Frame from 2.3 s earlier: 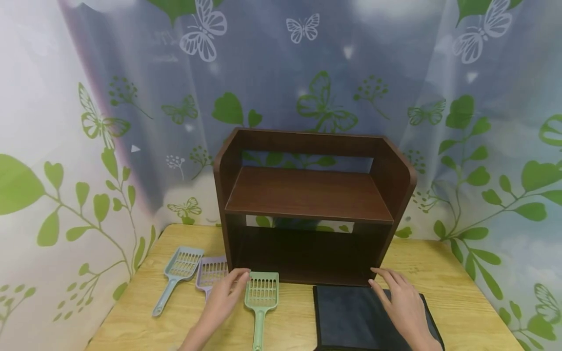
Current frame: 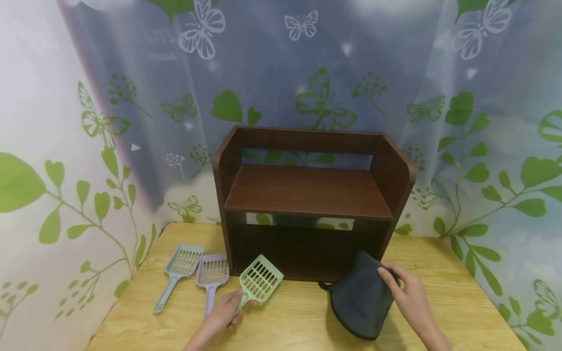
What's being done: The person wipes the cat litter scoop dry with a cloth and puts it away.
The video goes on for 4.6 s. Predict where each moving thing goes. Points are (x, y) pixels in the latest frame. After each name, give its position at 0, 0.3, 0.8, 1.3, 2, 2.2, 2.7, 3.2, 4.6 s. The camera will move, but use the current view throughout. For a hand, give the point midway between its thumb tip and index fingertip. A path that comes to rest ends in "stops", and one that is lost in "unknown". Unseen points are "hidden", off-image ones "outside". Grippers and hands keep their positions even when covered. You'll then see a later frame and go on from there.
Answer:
green litter scoop: (256, 286) (262, 281) (272, 273) (283, 268) (298, 271) (303, 273) (305, 275) stops
dark blue cloth: (362, 295) (361, 293) (359, 289) (357, 286) (367, 279) (370, 272) (350, 279) (354, 268) (360, 305)
left hand: (248, 289) (252, 285) (262, 277) (271, 271) (285, 273) (289, 276) (295, 273) (303, 273) (297, 274)
right hand: (372, 263) (371, 258) (369, 257) (371, 250) (349, 242) (340, 238) (308, 254) (303, 264) (335, 258)

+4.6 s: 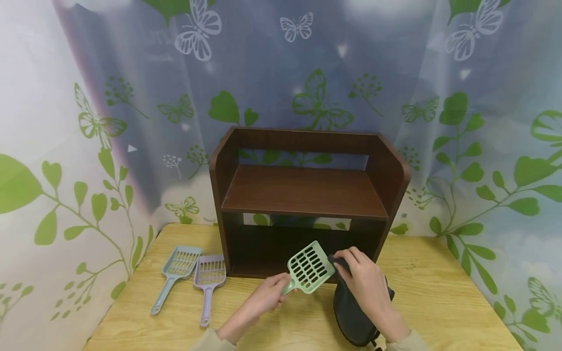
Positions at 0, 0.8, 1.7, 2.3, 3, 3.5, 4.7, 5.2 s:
green litter scoop: (305, 272) (304, 272) (302, 269) (301, 271) (298, 261) (303, 266) (302, 264) (306, 271)
dark blue cloth: (357, 304) (345, 263) (338, 264) (349, 264) (340, 293) (330, 296) (330, 300) (326, 300)
left hand: (294, 274) (302, 275) (293, 269) (290, 270) (285, 265) (291, 270) (288, 268) (291, 272)
right hand: (332, 258) (304, 259) (308, 282) (324, 270) (338, 249) (335, 250) (337, 254) (334, 250)

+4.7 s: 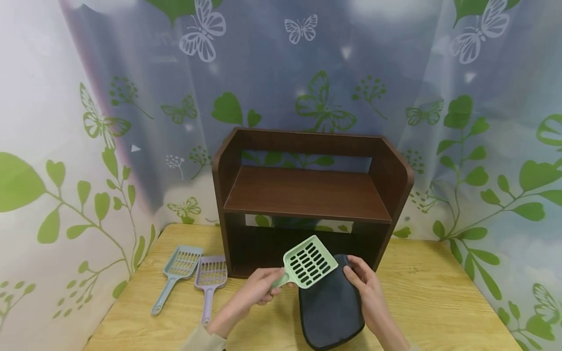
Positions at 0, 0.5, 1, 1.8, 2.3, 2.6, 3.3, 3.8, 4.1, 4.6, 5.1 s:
green litter scoop: (304, 266) (308, 273) (303, 283) (303, 295) (305, 299) (307, 295) (302, 281) (298, 263) (297, 254) (295, 249) (299, 251)
dark blue cloth: (332, 303) (327, 303) (338, 287) (333, 289) (330, 276) (330, 286) (339, 291) (326, 282) (320, 278) (309, 290) (308, 298)
left hand: (290, 270) (293, 274) (284, 282) (281, 290) (286, 292) (285, 289) (281, 281) (282, 266) (285, 263) (289, 261) (291, 266)
right hand: (339, 256) (336, 252) (332, 247) (302, 263) (296, 274) (308, 265) (330, 249) (333, 244) (337, 242) (318, 253) (319, 258)

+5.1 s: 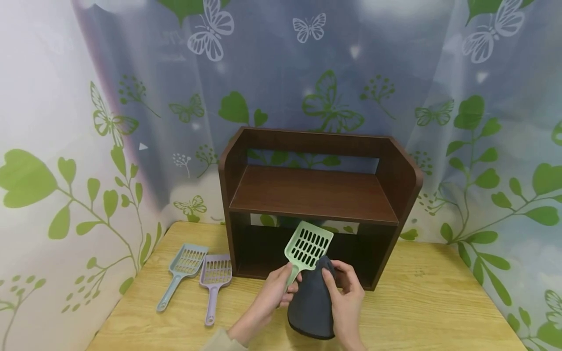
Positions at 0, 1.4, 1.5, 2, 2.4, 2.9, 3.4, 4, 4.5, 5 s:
green litter scoop: (305, 252) (298, 252) (298, 250) (287, 213) (280, 187) (270, 174) (270, 178) stops
dark blue cloth: (313, 299) (332, 284) (332, 284) (332, 285) (332, 286) (333, 287) stops
left hand: (296, 266) (284, 265) (284, 262) (274, 229) (268, 202) (265, 184) (267, 186) (264, 191) (268, 180) (259, 177)
right hand: (325, 259) (343, 246) (343, 246) (341, 246) (341, 246) (336, 249) (339, 251) stops

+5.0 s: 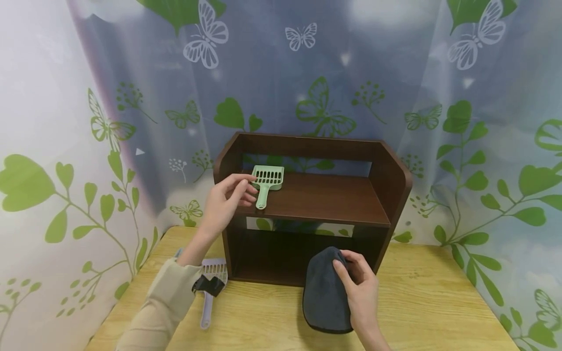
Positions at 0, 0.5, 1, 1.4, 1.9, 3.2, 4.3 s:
purple litter scoop: (212, 275) (212, 275) (212, 275) (212, 275) (212, 275) (198, 275) (216, 283)
left hand: (253, 180) (213, 204) (194, 232) (197, 260) (206, 287) (201, 283) (214, 299)
right hand: (334, 252) (331, 249) (328, 248) (326, 249) (322, 252) stops

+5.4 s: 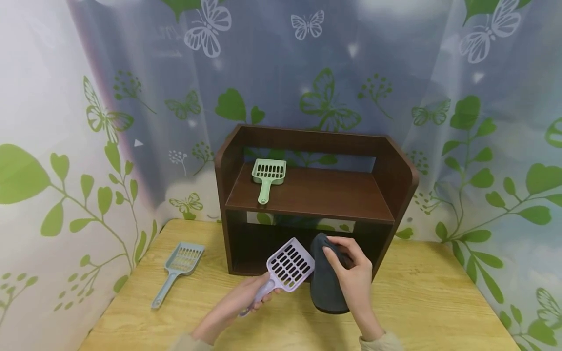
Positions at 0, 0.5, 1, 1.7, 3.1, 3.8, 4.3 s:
dark blue cloth: (328, 276) (324, 264) (330, 266) (339, 274) (333, 278) (335, 263) (330, 263)
purple litter scoop: (285, 270) (292, 267) (297, 270) (305, 272) (301, 275) (300, 277) (297, 272)
left hand: (276, 276) (289, 272) (295, 276) (300, 275) (291, 280) (296, 279) (296, 278)
right hand: (324, 241) (294, 260) (295, 265) (316, 249) (315, 250) (305, 257) (296, 266)

